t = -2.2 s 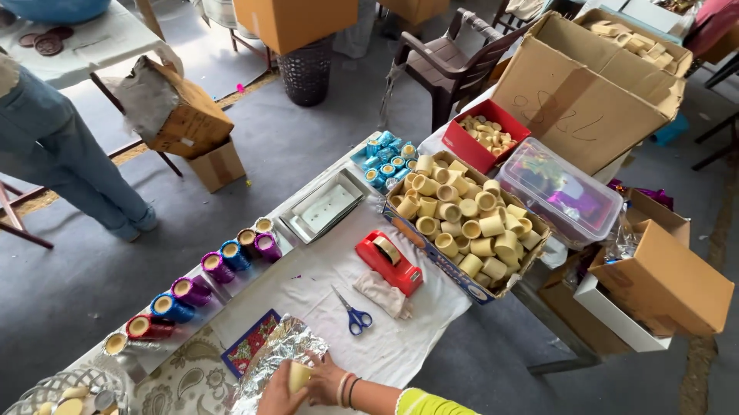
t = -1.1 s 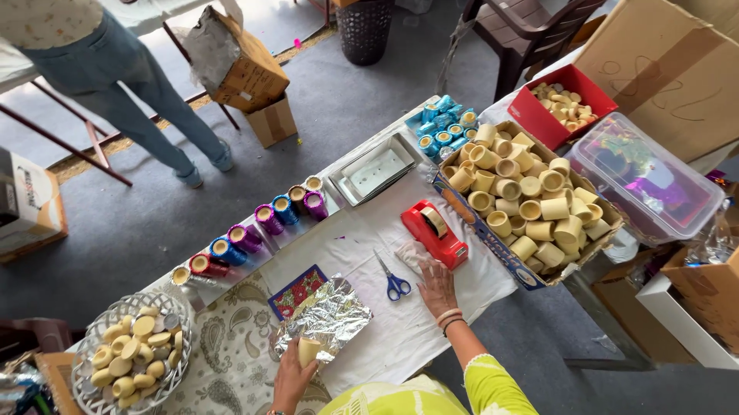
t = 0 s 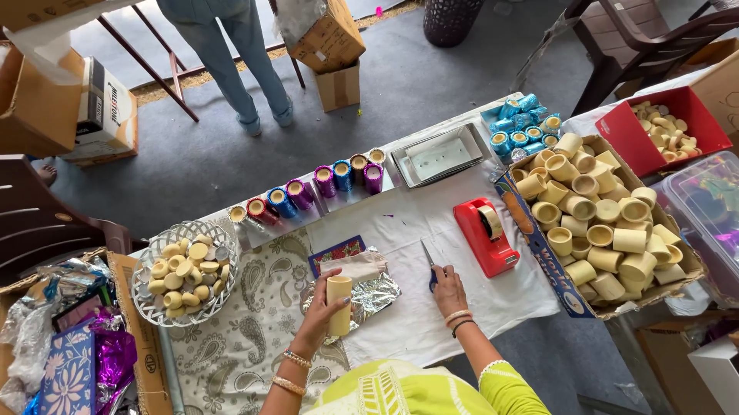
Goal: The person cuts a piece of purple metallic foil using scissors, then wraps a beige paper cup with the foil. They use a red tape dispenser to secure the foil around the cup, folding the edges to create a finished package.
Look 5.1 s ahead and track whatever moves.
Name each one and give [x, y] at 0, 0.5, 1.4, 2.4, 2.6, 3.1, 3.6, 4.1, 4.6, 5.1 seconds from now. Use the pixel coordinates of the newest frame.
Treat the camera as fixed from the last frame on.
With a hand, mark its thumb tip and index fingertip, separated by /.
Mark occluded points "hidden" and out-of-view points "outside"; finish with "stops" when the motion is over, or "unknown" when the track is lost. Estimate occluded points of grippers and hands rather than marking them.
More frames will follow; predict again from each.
beige paper cup (tube): [338, 303] [336, 313] [341, 290] [360, 291] [361, 296] [376, 296] [395, 244] [387, 251] stops
purple and silver foil sheet: [360, 296] [360, 296] [360, 296] [360, 296] [360, 296] [344, 289] [357, 292] [353, 298] [353, 298] [361, 295]
pale pinkish-white cloth: [356, 266] [345, 270] [344, 282] [364, 310] [371, 330] [395, 306] [404, 254] [386, 272] [402, 292] [419, 312]
left hand: [347, 301]/[338, 273] [347, 308]/[337, 291] [357, 313]/[353, 289] [364, 282]/[342, 268] [375, 301]/[358, 282] [370, 324]/[360, 294] [343, 318]/[335, 290] [324, 339]/[315, 315] [278, 372]/[274, 357] [325, 308]/[325, 292]
right hand: [438, 285]/[434, 267] [355, 281]/[346, 268] [356, 292]/[351, 286] [358, 278]/[346, 280] [362, 287]/[354, 291] [392, 286]/[386, 281] [404, 237]/[404, 233] [401, 271]/[405, 257] [379, 285]/[367, 280] [400, 299]/[397, 288]

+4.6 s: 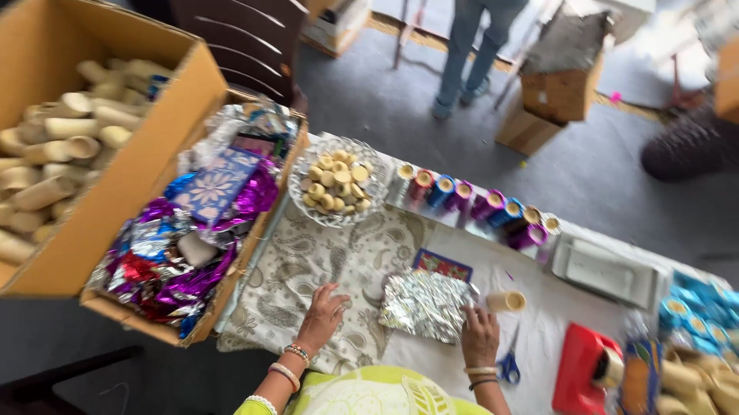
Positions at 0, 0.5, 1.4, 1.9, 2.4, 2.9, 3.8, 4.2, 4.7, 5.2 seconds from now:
beige paper cup (tube): [506, 302] [506, 302] [506, 318] [450, 307] stops
purple and silver foil sheet: [427, 305] [438, 313] [443, 308] [450, 300] [458, 293] stops
pale pinkish-white cloth: [513, 357] [514, 386] [526, 369] stops
left hand: [342, 312]/[350, 299] [404, 296]/[414, 285] [408, 347]/[406, 313] [406, 350]/[416, 316] [420, 313]/[424, 309] [421, 304]/[426, 297] [433, 308]/[435, 293] [434, 295]/[432, 292] [429, 294]/[428, 292] [430, 292]/[435, 290]
right hand: [467, 322]/[462, 309] [476, 349]/[481, 339] [486, 321]/[507, 318] [440, 328]/[454, 305] [442, 343]/[450, 329] [456, 330]/[461, 320] [457, 323]/[461, 311] stops

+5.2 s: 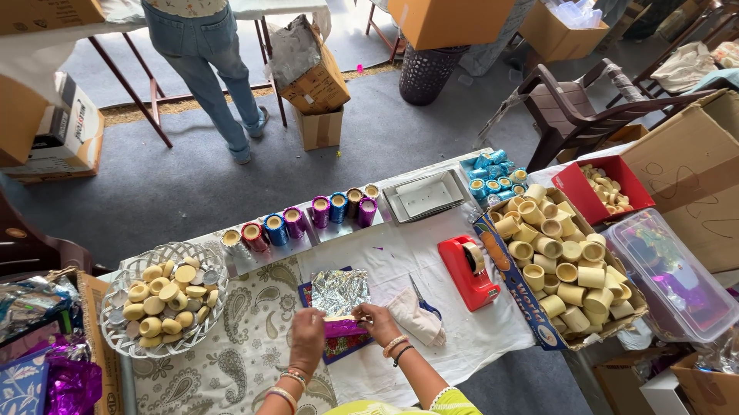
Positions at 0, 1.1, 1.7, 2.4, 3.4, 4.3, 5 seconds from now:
beige paper cup (tube): [339, 322] [356, 324] [352, 323] [349, 323] [344, 324] [349, 324] [352, 321]
left hand: [320, 321]/[322, 316] [339, 325]/[351, 319] [341, 326]/[351, 318] [341, 326]/[348, 320] [332, 326]/[324, 315] [329, 328]/[325, 310] [324, 328]/[334, 297]
right hand: [360, 324]/[353, 313] [379, 308]/[375, 310] [360, 317]/[360, 314] [362, 331]/[356, 320] [361, 331]/[356, 319] [358, 291]/[357, 267] [358, 296]/[346, 288]

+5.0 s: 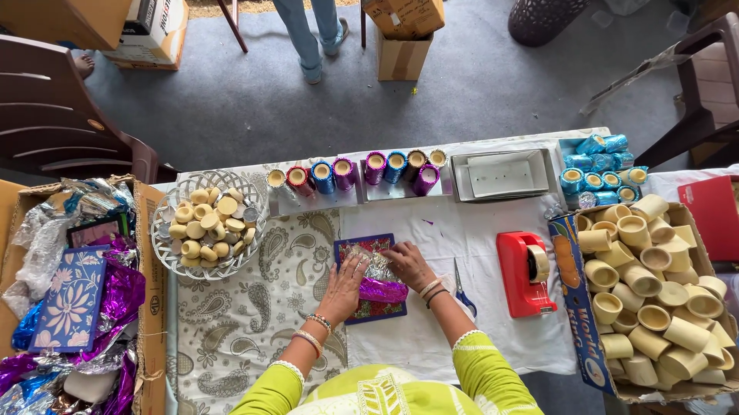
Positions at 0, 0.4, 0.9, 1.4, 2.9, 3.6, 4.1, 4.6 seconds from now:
purple and silver foil sheet: [379, 274] [376, 274] [371, 282] [373, 279] [373, 289] [373, 290] stops
left hand: [351, 285]/[367, 259] [356, 295]/[364, 283] [354, 315]/[362, 289] [352, 255]/[345, 232] [350, 256]/[350, 249] [350, 262]/[350, 257] [361, 297]/[364, 267] [357, 289]/[357, 277]
right hand: [391, 263]/[381, 253] [393, 261]/[392, 248] [395, 256]/[395, 247] [393, 254]/[396, 238] [394, 260]/[395, 253] [401, 264]/[397, 257] [401, 279]/[393, 269] [389, 295]/[386, 284]

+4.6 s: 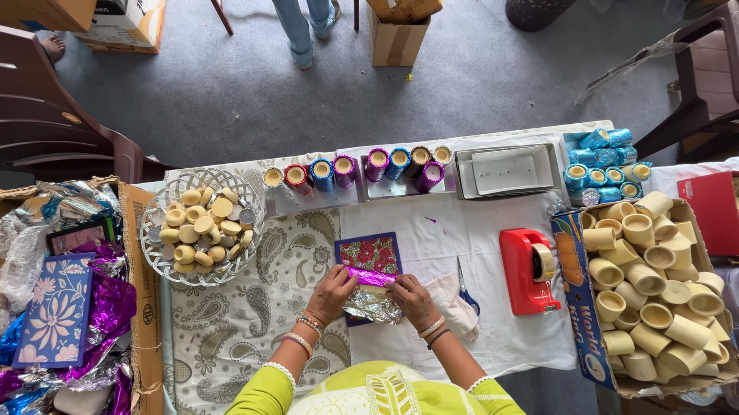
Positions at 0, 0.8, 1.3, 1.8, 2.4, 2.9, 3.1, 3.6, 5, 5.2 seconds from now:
beige paper cup (tube): [373, 286] [370, 270] [371, 270] [368, 271] [370, 268] [370, 269] [369, 268] [366, 270] [365, 273] [361, 274]
left hand: [356, 287]/[356, 275] [357, 283]/[354, 267] [356, 279]/[353, 269] [351, 281]/[350, 271] [360, 281]/[366, 265] [359, 280]/[367, 265] [360, 280]/[367, 265] [361, 281]/[366, 266] [355, 282]/[343, 253] [338, 282]/[332, 256]
right hand: [389, 294]/[386, 283] [390, 266]/[384, 258] [394, 272]/[371, 256] [390, 275]/[375, 260] [389, 276]/[376, 262] [390, 277]/[379, 262] [384, 269]/[383, 260] [376, 269]/[376, 249] [378, 278]/[364, 259] [378, 277]/[364, 259]

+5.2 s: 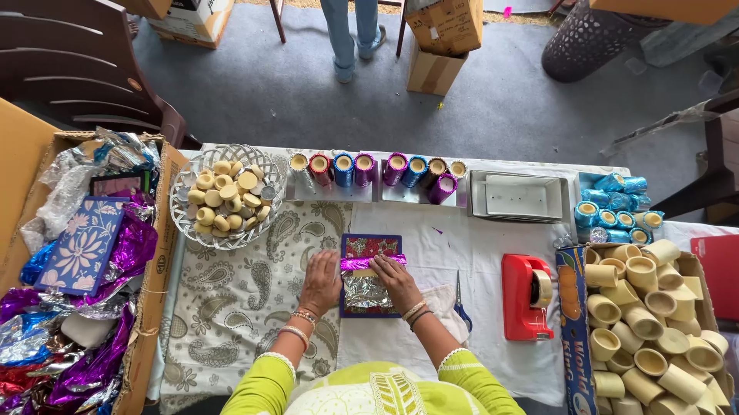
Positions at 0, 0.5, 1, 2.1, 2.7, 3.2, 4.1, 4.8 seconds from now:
left hand: [342, 276]/[342, 250] [350, 268]/[357, 254] [358, 274]/[368, 259] [357, 268]/[374, 256] [357, 270]/[374, 257] [355, 269]/[373, 256] [360, 272]/[373, 258] [365, 276]/[370, 266]
right hand: [382, 278]/[370, 258] [384, 277]/[371, 258] [380, 279]/[374, 262] [539, 308]/[545, 310] [545, 311]/[545, 312] [544, 319]/[547, 322] [466, 325]/[466, 323] [382, 263]/[384, 261]

